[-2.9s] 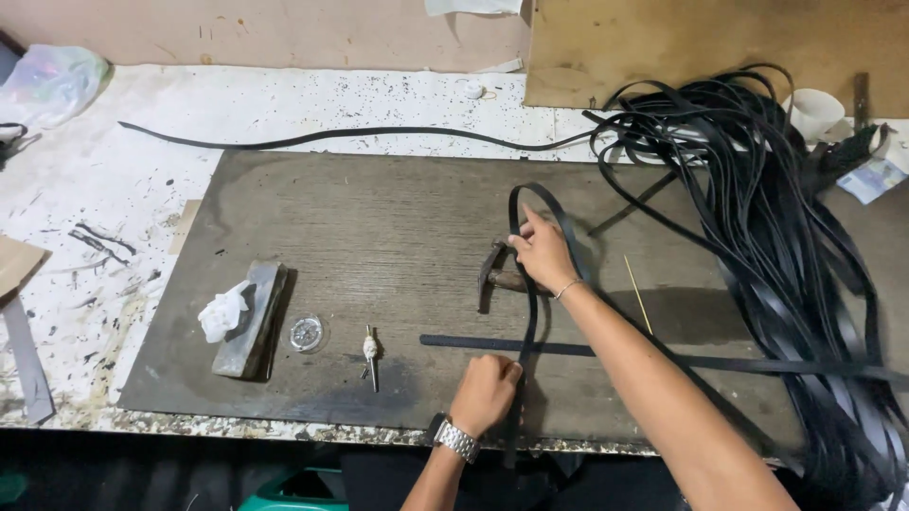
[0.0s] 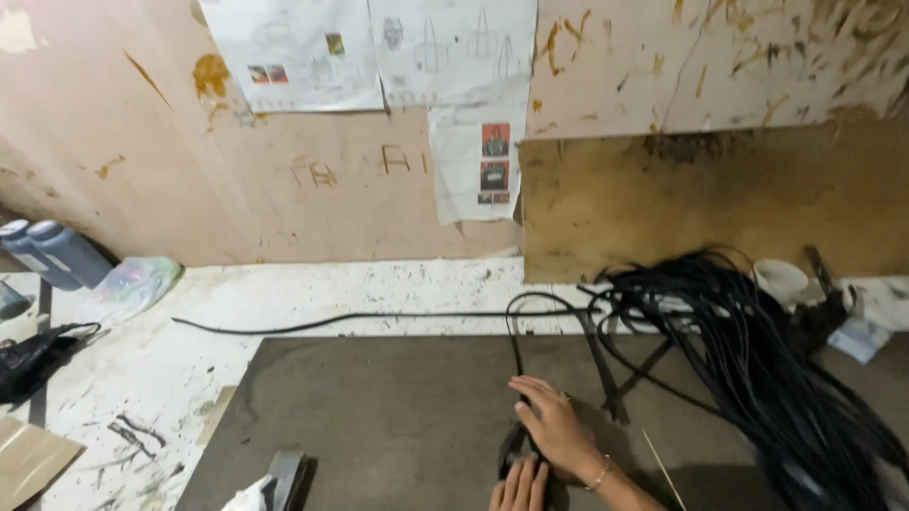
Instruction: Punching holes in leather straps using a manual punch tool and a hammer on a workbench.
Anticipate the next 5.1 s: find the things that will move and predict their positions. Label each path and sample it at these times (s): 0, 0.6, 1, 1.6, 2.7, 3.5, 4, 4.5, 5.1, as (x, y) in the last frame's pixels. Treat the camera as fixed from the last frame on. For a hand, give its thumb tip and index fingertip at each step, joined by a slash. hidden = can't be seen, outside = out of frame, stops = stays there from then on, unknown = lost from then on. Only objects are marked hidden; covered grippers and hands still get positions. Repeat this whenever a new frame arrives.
long black leather strap: (514, 348) (526, 394) (529, 402) (532, 403) (521, 405) stops
wooden-handled hammer: (511, 444) (511, 444) (511, 444) (551, 466) (611, 481) stops
left hand: (553, 488)/(546, 463) outside outside outside outside outside outside outside outside
right hand: (518, 401)/(508, 384) outside (579, 493)/(575, 467) (571, 491)/(566, 465) outside outside unknown

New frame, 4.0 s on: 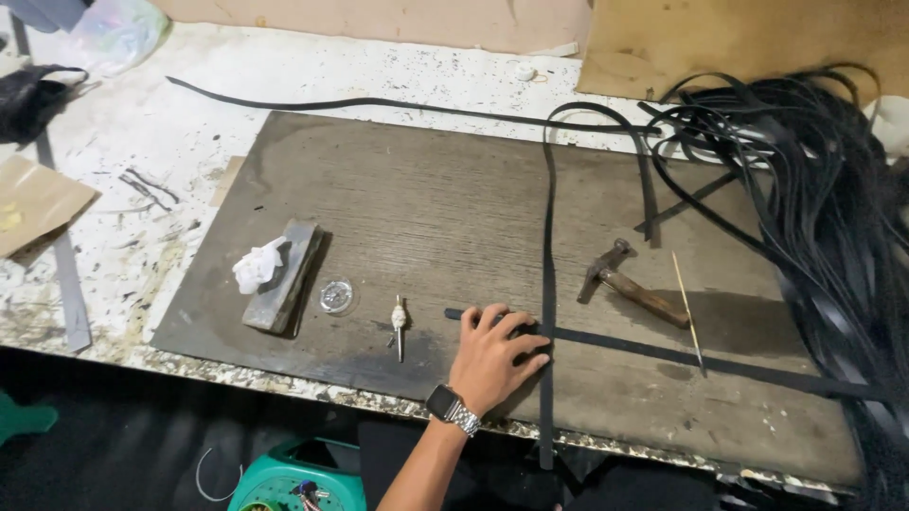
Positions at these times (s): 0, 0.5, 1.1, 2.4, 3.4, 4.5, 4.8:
wooden-handled hammer: (626, 287) (626, 287) (626, 287) (626, 287) (626, 287) (635, 340) (617, 376)
metal hole punch with white wrapping: (399, 322) (399, 322) (393, 313) (505, 330) (537, 339) (553, 370) (555, 370)
left hand: (545, 354)/(542, 342) (532, 340)/(539, 325) (403, 312)/(387, 308) (505, 334)/(504, 314) (544, 345)/(546, 327) (555, 379)/(562, 351) (550, 380)/(562, 353)

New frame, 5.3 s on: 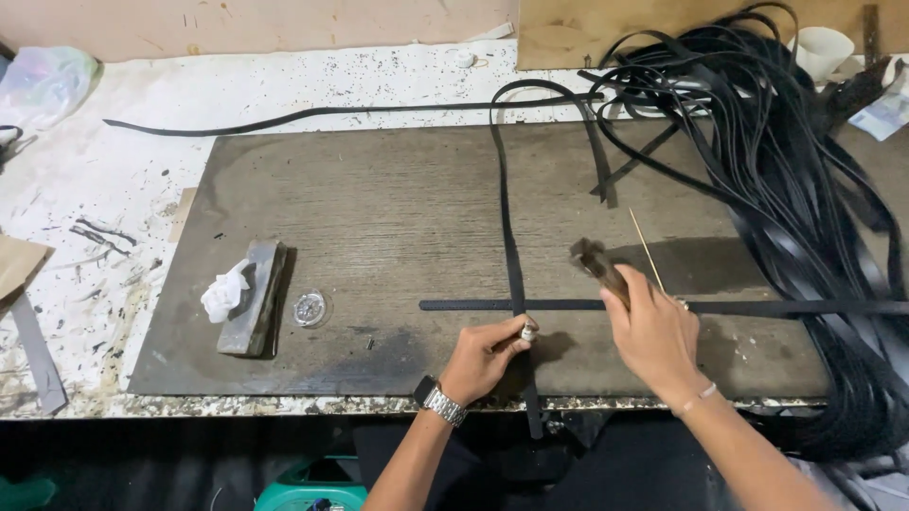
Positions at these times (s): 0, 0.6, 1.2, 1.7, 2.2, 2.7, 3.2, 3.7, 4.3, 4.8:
wooden-handled hammer: (605, 274) (601, 271) (601, 271) (601, 271) (601, 271) (601, 263) (586, 317) (601, 269) (594, 271) (594, 271)
metal hole punch with white wrapping: (525, 335) (488, 304) (509, 313) (513, 316) (515, 318) (525, 330) (525, 332) (526, 331) (493, 306) (508, 313)
left hand: (533, 345)/(534, 317) (487, 308)/(490, 288) (511, 317)/(513, 298) (514, 322)/(517, 299) (516, 325)/(516, 297) (531, 341)/(529, 312) (529, 342)/(530, 313) (532, 339)/(532, 311) (491, 310)/(497, 291) (508, 320)/(513, 299)
right hand: (600, 296)/(617, 277) (515, 363)/(516, 323) (515, 373)/(522, 329) (516, 373)/(524, 333) (520, 365)/(528, 327) (599, 282)/(613, 268) (590, 351)/(590, 325) (601, 288)/(607, 266) (520, 367)/(517, 325) (519, 370)/(520, 324)

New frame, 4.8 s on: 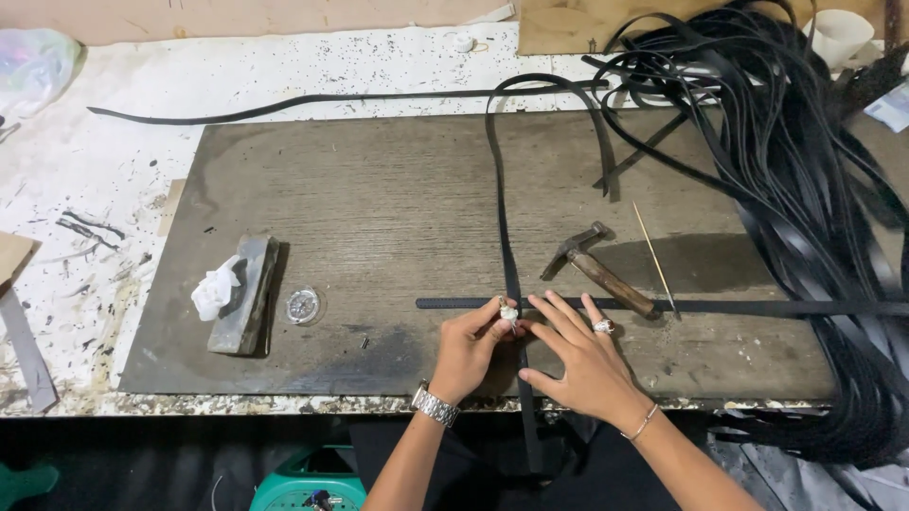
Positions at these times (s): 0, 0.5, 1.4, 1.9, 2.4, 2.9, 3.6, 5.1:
wooden-handled hammer: (598, 273) (598, 273) (589, 324) (594, 275) (600, 280) (600, 280) (600, 280) (592, 271)
metal hole punch with white wrapping: (508, 315) (514, 318) (524, 332) (523, 333) (506, 318) (500, 309) (506, 312) (520, 324)
left hand: (508, 322)/(513, 300) (519, 327)/(516, 297) (523, 341)/(528, 312) (525, 342)/(532, 317) (509, 324)/(506, 297) (503, 315)/(504, 293) (508, 321)/(510, 297) (523, 333)/(524, 308)
right hand: (519, 373)/(520, 325) (526, 362)/(535, 320) (596, 355)/(593, 330) (598, 297)/(613, 281) (514, 365)/(515, 320) (511, 374)/(518, 328) (513, 370)/(522, 319) (595, 294)/(596, 262)

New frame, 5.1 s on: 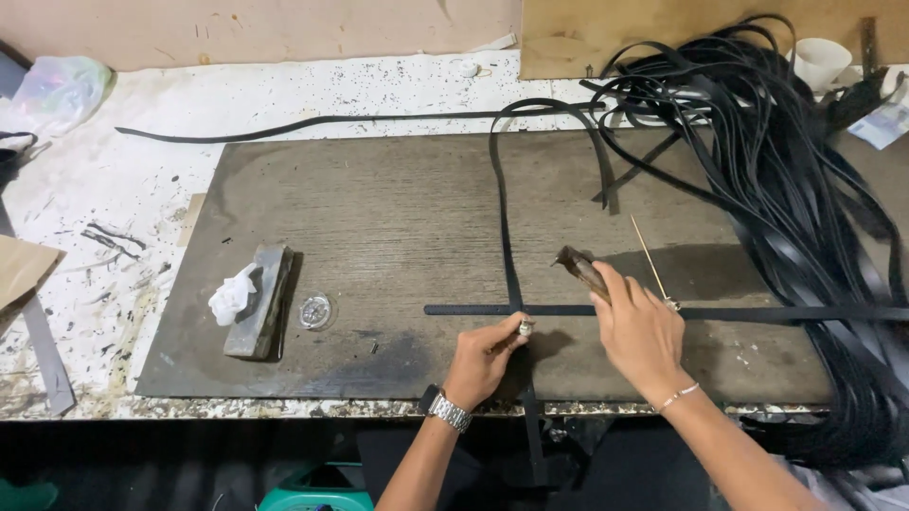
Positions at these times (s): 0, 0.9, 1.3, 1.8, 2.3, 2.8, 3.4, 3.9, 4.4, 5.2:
wooden-handled hammer: (592, 278) (595, 277) (595, 277) (595, 277) (593, 272) (591, 277) (592, 278) (591, 279) (583, 319) (586, 277)
metal hole punch with white wrapping: (524, 329) (503, 312) (506, 311) (511, 315) (521, 326) (514, 315) (520, 321) (523, 327) stops
left hand: (527, 338)/(528, 313) (504, 318)/(504, 296) (507, 317)/(512, 302) (513, 323)/(516, 303) (526, 336)/(524, 307) (518, 323)/(511, 295) (524, 330)/(522, 302) (526, 336)/(526, 307) stops
right hand: (595, 301)/(596, 270) (516, 377)/(517, 325) (516, 377)/(522, 329) (518, 374)/(525, 330) (596, 289)/(605, 271) (591, 296)/(602, 278) (588, 298)/(600, 276) (589, 299)/(599, 285) (592, 347)/(586, 324) (582, 311)/(578, 282)

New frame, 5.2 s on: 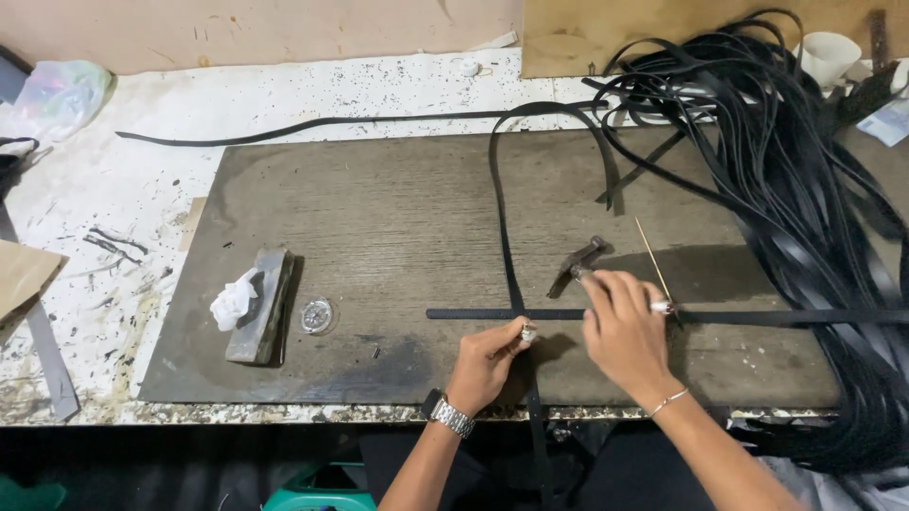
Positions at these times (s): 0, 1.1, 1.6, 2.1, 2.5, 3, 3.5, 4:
wooden-handled hammer: (591, 280) (604, 286) (604, 286) (604, 286) (604, 286) (604, 286) (603, 280) (591, 347)
metal hole punch with white wrapping: (527, 335) (492, 310) (518, 329) (522, 332) (523, 334) (523, 348) (529, 353) (531, 355)
left hand: (528, 343)/(529, 315) (496, 315)/(499, 297) (521, 335)/(526, 318) (525, 342)/(530, 317) (526, 344)/(530, 319) (524, 356)/(533, 338) (527, 362)/(538, 342) (528, 366)/(535, 336)
right hand: (587, 314)/(582, 285) (520, 384)/(521, 323) (521, 385)/(522, 327) (522, 385)/(521, 324) (525, 386)/(523, 327) (544, 355)/(558, 301) (601, 300)/(618, 296) (599, 380)/(596, 367)

